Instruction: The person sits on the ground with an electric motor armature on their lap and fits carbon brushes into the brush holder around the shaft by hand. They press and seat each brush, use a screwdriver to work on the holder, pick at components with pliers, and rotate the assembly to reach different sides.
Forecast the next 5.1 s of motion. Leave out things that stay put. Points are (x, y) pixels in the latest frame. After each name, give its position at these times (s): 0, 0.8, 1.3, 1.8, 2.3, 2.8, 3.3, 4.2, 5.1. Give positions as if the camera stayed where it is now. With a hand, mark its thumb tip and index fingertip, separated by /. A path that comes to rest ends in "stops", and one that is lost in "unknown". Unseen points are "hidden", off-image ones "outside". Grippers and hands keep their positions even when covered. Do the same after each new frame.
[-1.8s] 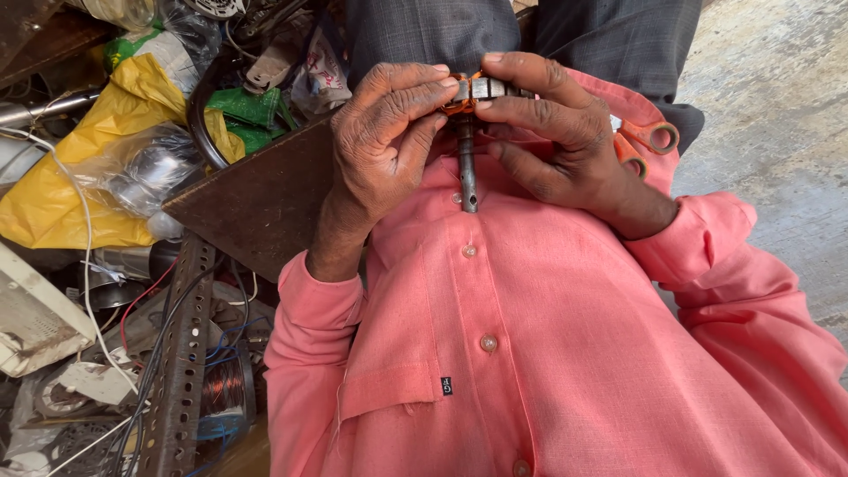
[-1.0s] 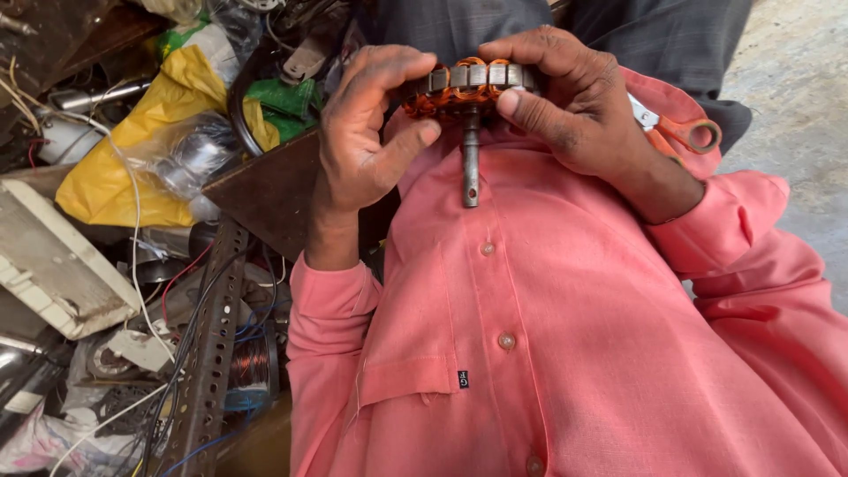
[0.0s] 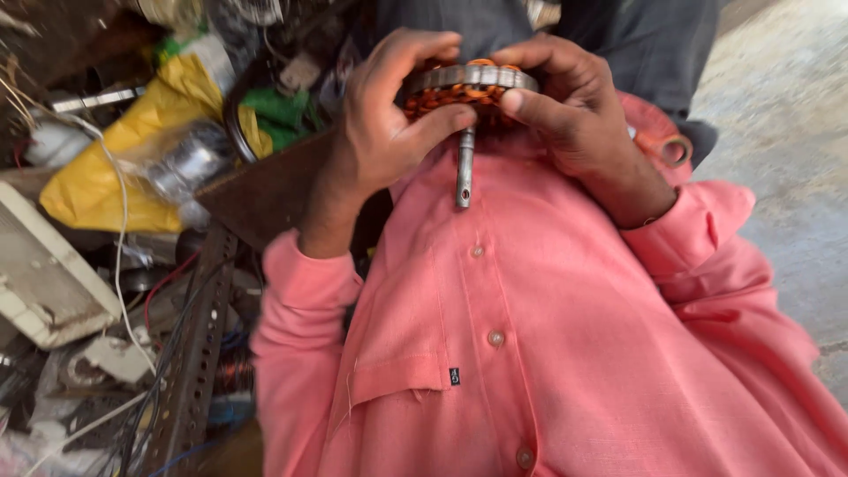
copper-wound motor armature with shaft: (470, 90) (469, 142) (466, 99) (470, 107) (488, 102) (465, 110) (455, 101) (464, 103) (455, 95)
yellow tester screwdriver: hidden hidden hidden hidden (430, 50) (411, 150) (354, 73) (353, 79) (459, 213)
left hand: (465, 111)/(440, 47) (458, 37)/outside unknown
right hand: (511, 96)/(506, 61) (482, 160)/(484, 112) (471, 101)/(487, 54) (501, 97)/(482, 65) (496, 104)/(476, 71) (468, 125)/(460, 88) (472, 114)/(462, 80) (477, 111)/(469, 78) (455, 114)/(450, 74)

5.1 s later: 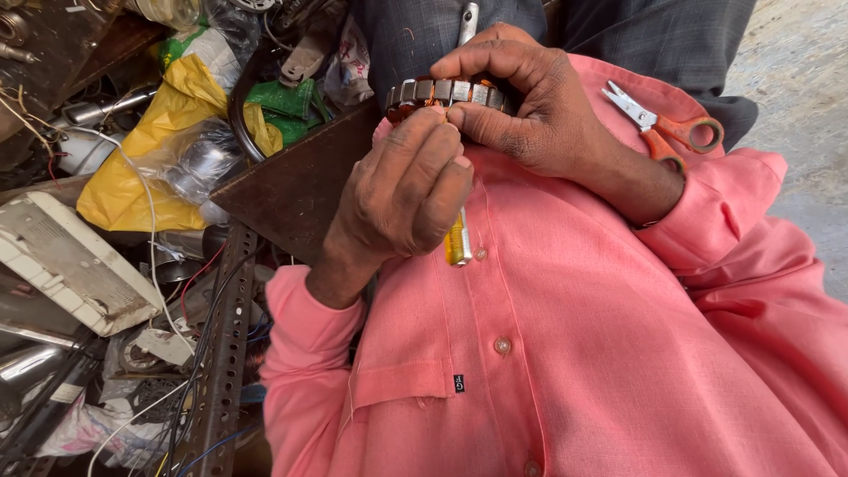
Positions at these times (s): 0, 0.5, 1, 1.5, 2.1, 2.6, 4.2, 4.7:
copper-wound motor armature with shaft: (450, 98) (453, 102) (454, 99) (461, 105) (472, 106) (468, 106) (461, 78) (462, 82)
yellow tester screwdriver: (456, 232) (338, 134) (352, 134) (355, 131) (381, 142) (299, 113) hidden hidden
left hand: (466, 149)/(460, 157) (393, 126)/(346, 98) (409, 118)/(372, 95) (411, 121)/(372, 97) (433, 118)/(404, 106) (381, 103)/(335, 81) unknown
right hand: (452, 118)/(444, 76) (453, 118)/(449, 80) (451, 118)/(449, 82) (459, 129)/(451, 80) (471, 137)/(461, 88) (482, 124)/(475, 84) (483, 60)/(466, 31) (480, 64)/(464, 35)

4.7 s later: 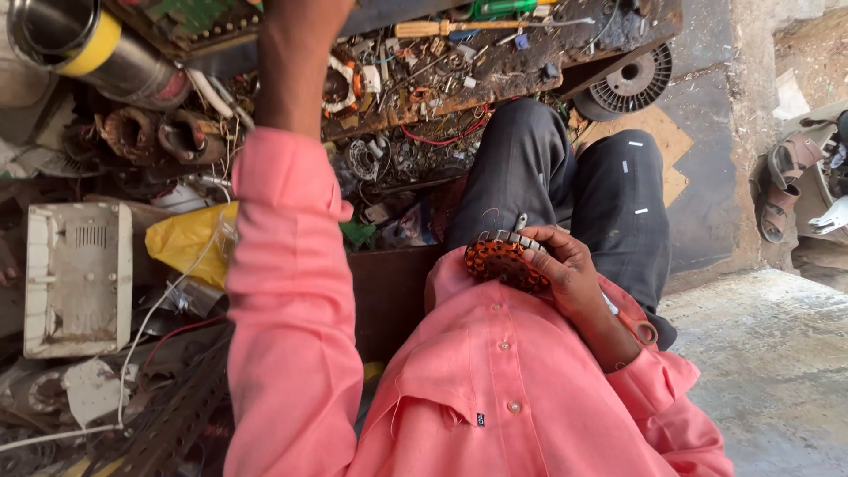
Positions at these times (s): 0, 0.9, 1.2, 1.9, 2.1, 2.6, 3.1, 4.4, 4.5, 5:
copper-wound motor armature with shaft: (507, 258) (528, 276) stops
orange-handled scissors: (629, 322) (629, 322) (616, 330) (582, 264) (583, 262) (589, 266) (588, 259) (623, 326) stops
small white insulation paper piece: hidden (576, 218) (571, 213) (581, 224) (583, 227) (583, 228) (587, 233) (575, 244) (575, 246) (571, 226)
right hand: (525, 250)/(519, 234) (603, 328)/(609, 304) (617, 362)/(623, 324) (570, 298)/(583, 246) (572, 298)/(583, 245) (580, 300)/(585, 254) (573, 295)/(584, 247) (580, 253)/(581, 242) (581, 253)/(582, 244) (578, 239)/(580, 225)

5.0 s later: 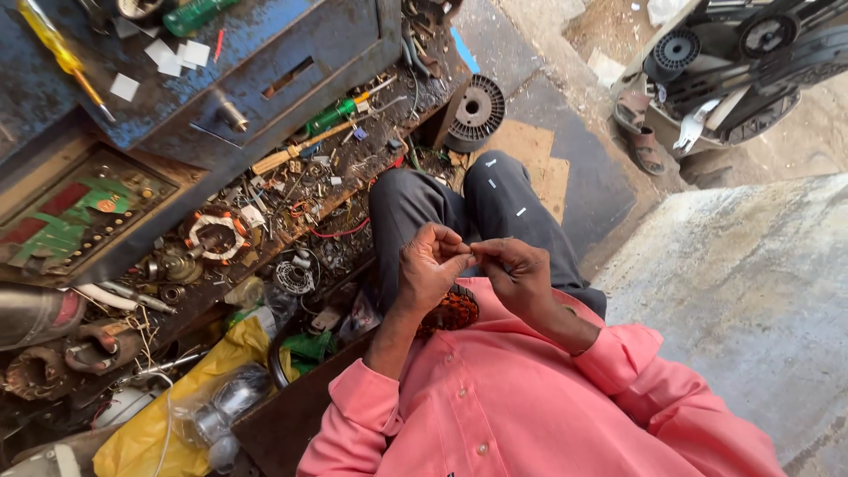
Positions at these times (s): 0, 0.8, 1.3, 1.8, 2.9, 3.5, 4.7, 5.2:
copper-wound motor armature with shaft: (454, 307) (439, 294) (440, 303) (441, 302) (441, 308) (442, 313) (439, 312) (450, 308)
small white insulation paper piece: (472, 252) hidden hidden hidden (435, 308) (444, 318) (444, 314) hidden
left hand: (472, 254)/(458, 239) (422, 279)/(424, 273) (418, 319)/(419, 307) (424, 319)/(422, 314) (430, 318)/(431, 309) (441, 330)/(441, 321) (440, 316)/(431, 304) (446, 321)/(445, 309)
right hand: (483, 259)/(477, 248) (446, 304)/(436, 275) (444, 296)/(433, 283) (447, 301)/(435, 289) (457, 310)/(444, 293) (457, 326)/(453, 306) (458, 318)/(448, 297) (459, 319)/(450, 297)

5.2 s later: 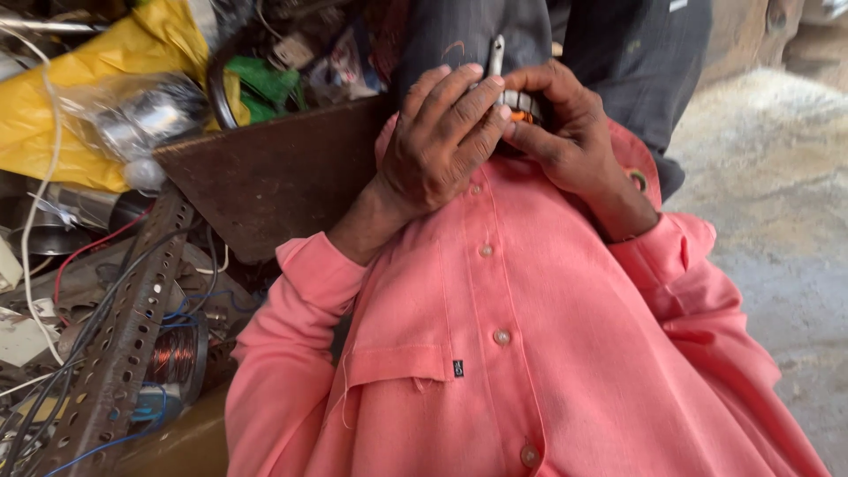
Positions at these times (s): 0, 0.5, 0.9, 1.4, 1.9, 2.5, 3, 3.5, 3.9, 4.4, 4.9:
copper-wound motor armature with shaft: (510, 111) (504, 105) (510, 117) (467, 131) (479, 130) (494, 126) (493, 102) (499, 82) (487, 96) (497, 92) (529, 105)
left hand: (491, 126)/(502, 108) (472, 112)/(488, 101) (472, 117)/(490, 113) outside unknown
right hand: (503, 128)/(505, 91) (513, 131)/(512, 91) (501, 132)/(507, 105) (486, 99)/(476, 71) (476, 91)/(478, 44) (477, 103)/(479, 59) (477, 102)/(477, 64) (491, 71)/(494, 29) (482, 57)/(483, 8) (487, 62)/(486, 17) (576, 116)/(584, 84)

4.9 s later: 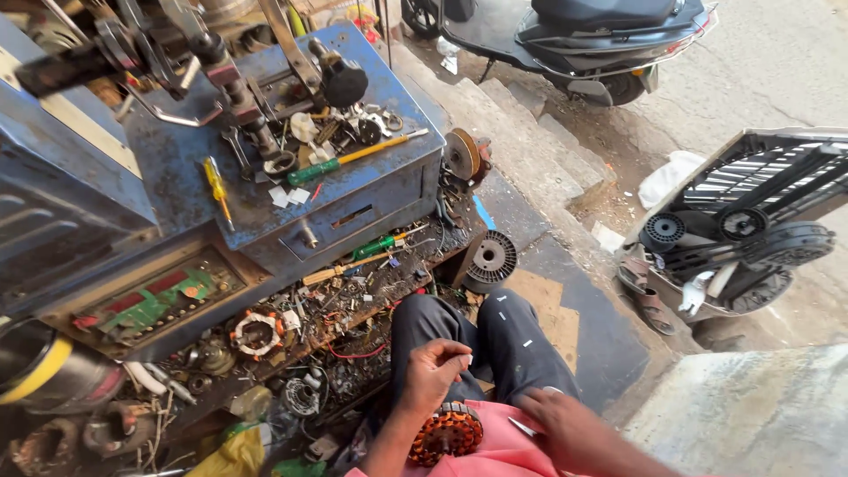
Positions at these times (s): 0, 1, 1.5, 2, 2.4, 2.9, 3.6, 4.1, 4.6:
orange-handled scissors: (530, 432) (534, 448) (474, 420) (473, 416) (477, 415) (520, 448) (569, 469) (569, 469) hidden
small white insulation paper piece: (466, 359) (471, 386) (472, 387) (472, 387) (473, 387) hidden hidden hidden (476, 385)
left hand: (467, 353)/(469, 349) (465, 389)/(463, 379) (467, 386)/(452, 365) (468, 389)/(452, 367) (476, 393)/(466, 363) (464, 379)/(464, 367) (460, 378)/(461, 362) (455, 383)/(451, 370) (471, 392)/(471, 381)
right hand: (528, 443)/(520, 419) outside/(542, 450) (503, 464)/(486, 413) (500, 456)/(483, 409) (497, 451)/(482, 407) (543, 469)/(528, 438) (492, 336)/(472, 347) (458, 271)/(459, 240) (488, 392)/(485, 380)

